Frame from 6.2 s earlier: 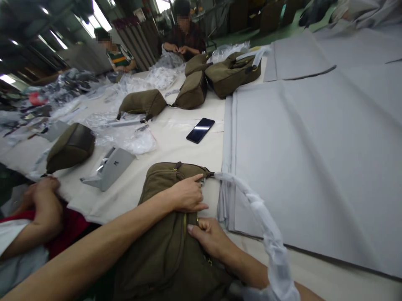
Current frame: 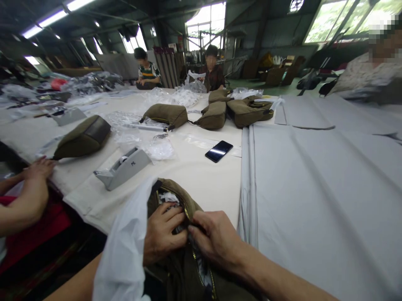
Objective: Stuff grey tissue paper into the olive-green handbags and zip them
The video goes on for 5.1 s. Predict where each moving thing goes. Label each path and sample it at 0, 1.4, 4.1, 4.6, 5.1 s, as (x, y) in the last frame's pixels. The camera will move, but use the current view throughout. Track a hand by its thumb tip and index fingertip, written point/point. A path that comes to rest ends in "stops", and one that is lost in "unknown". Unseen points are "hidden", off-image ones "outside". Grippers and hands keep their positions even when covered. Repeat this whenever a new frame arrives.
olive-green handbag: (185, 255) (194, 260) (196, 235) (187, 236) (201, 246)
crumpled grey paper stuffing: (175, 209) (179, 217) hidden hidden hidden
left hand: (181, 231)/(186, 234) (206, 282)/(206, 271) (168, 195)/(170, 193) (153, 189)/(152, 187) (161, 175)/(162, 174)
right hand: (197, 225)/(200, 231) (239, 297)/outside unknown

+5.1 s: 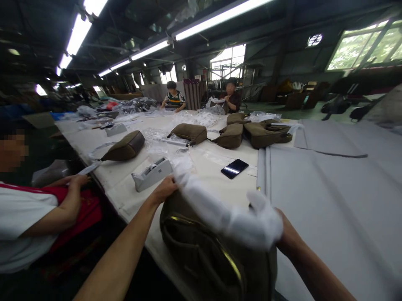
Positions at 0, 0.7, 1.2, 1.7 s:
olive-green handbag: (217, 247) (201, 233) (205, 234) (201, 227)
left hand: (187, 181)/(186, 181) (184, 219)/(186, 202) (168, 198)/(172, 201) unknown
right hand: (254, 205)/(250, 211) (213, 277)/(208, 227) (235, 217)/(234, 204) (261, 196)/(245, 205)

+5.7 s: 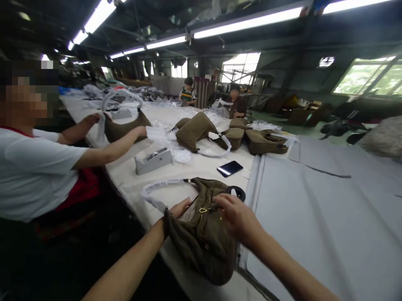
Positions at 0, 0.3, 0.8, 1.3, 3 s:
olive-green handbag: (206, 234) (203, 235) (202, 226) (209, 235) (187, 209)
coiled black strap: (235, 195) (228, 199) (229, 219) (217, 188) (215, 188)
left hand: (192, 199)/(195, 205) (158, 227)/(160, 228) (185, 226)/(185, 228) (180, 242)/(185, 246) (199, 197)/(194, 199)
right hand: (221, 216)/(210, 203) (237, 204)/(219, 190) (235, 224)/(223, 206) (218, 195)/(213, 178) (249, 219)/(251, 210)

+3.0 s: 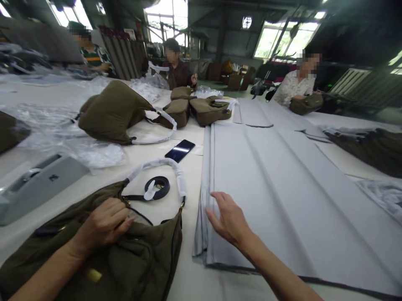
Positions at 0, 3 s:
olive-green handbag: (104, 255) (130, 233)
grey tissue paper sheet: (292, 201) (275, 217)
left hand: (132, 215)/(124, 222) (260, 196)/(261, 199)
right hand: (204, 211)/(205, 196) (293, 210)/(292, 203)

